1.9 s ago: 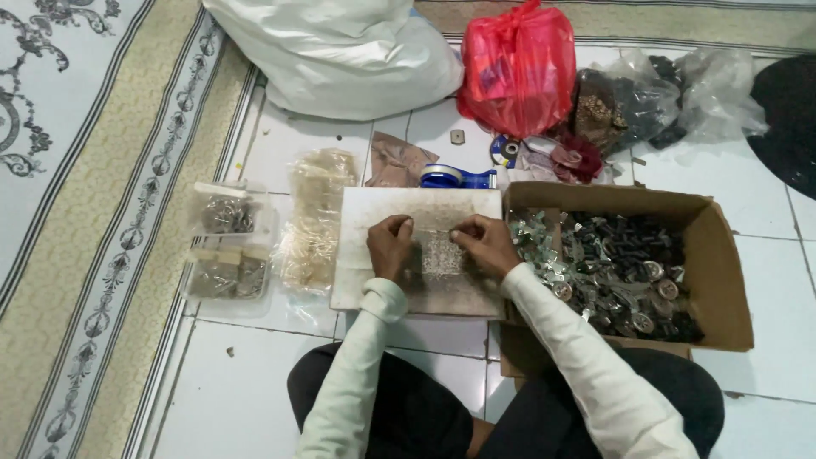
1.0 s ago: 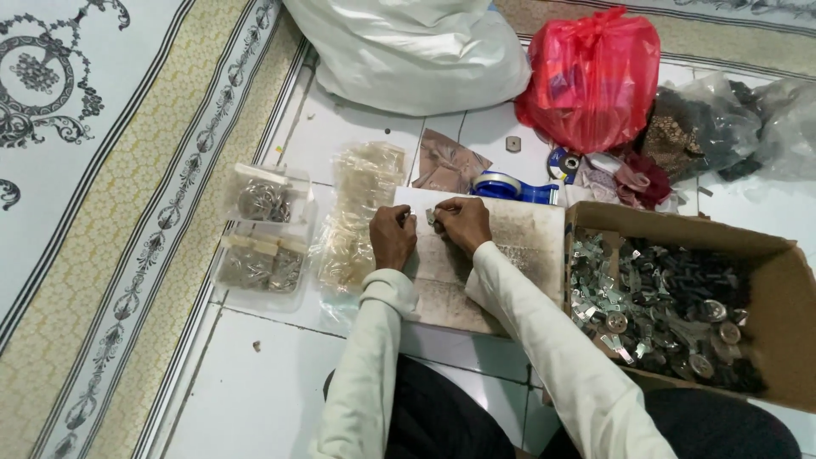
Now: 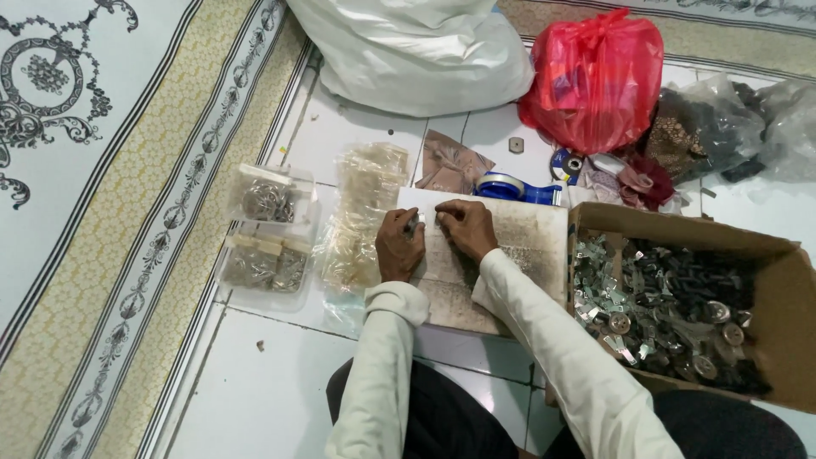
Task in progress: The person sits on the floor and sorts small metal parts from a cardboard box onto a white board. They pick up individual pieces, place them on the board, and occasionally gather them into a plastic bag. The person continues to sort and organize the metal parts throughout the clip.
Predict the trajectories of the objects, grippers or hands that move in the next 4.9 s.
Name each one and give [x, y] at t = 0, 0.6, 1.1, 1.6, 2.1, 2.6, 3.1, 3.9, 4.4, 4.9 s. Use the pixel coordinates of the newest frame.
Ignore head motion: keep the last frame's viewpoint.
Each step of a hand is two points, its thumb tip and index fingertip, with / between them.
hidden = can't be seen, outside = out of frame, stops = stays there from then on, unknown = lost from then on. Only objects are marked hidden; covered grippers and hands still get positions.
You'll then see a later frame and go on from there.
left hand: [422, 226]/[417, 209] [416, 218]/[415, 209] [517, 258]/[525, 253] [565, 285]/[564, 280] [579, 274]/[568, 271] [580, 275]/[573, 278] [577, 280]/[572, 277] [582, 287]/[576, 283] [581, 282]/[576, 279] [612, 275]/[611, 263]
right hand: [442, 214]/[436, 208] [482, 218]/[482, 211] [611, 292]/[607, 287] [606, 287]/[601, 280] [596, 279]/[609, 275] [592, 286]/[591, 282] [606, 286]/[604, 272] [604, 288]/[596, 274] [595, 287]/[594, 284] [619, 279]/[612, 280]

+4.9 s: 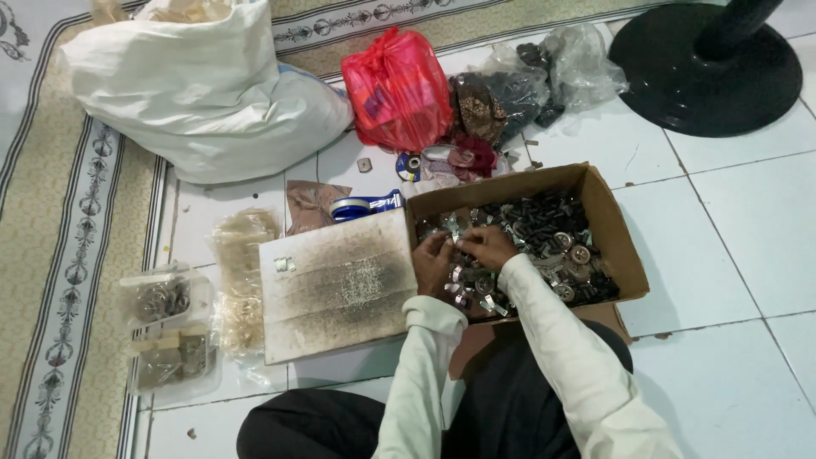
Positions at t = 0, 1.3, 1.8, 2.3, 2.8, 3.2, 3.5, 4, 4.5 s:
small silver metal clip: [446, 237] [367, 241] [305, 252] stops
small silver metal clip: [456, 237] [408, 244] [316, 249] [299, 251] [311, 246] stops
left hand: [451, 241]/[450, 231] [363, 242]/[363, 239] [294, 256]/[295, 252] [288, 260]/[288, 255] [305, 261]/[305, 261] [299, 262]/[298, 259] [370, 259]/[369, 250] [447, 274]/[445, 274] [447, 265]/[444, 271]
right hand: [460, 242]/[460, 244] [409, 245]/[413, 242] [316, 252]/[321, 246] [319, 239]/[321, 238] [312, 250]/[314, 244] [338, 249]/[333, 241] [464, 235]/[460, 230] [466, 249]/[465, 239] [467, 247]/[465, 243]

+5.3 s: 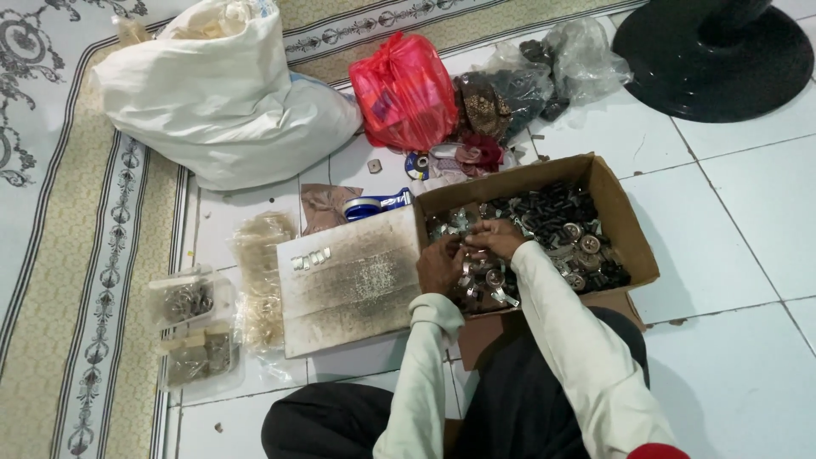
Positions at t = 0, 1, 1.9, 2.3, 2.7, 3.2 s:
small silver metal clip: [456, 242] [367, 252] [327, 248] stops
small silver metal clip: [468, 237] [405, 249] [335, 242] stops
left hand: [464, 252]/[459, 241] [366, 254]/[365, 249] [327, 250]/[325, 244] [339, 258]/[336, 251] [342, 255]/[338, 255] [340, 256]/[334, 249]
right hand: [463, 239]/[467, 234] [403, 252]/[406, 243] [340, 242]/[336, 233] [337, 240]/[337, 233] [337, 240]/[346, 233] [337, 239]/[348, 234]

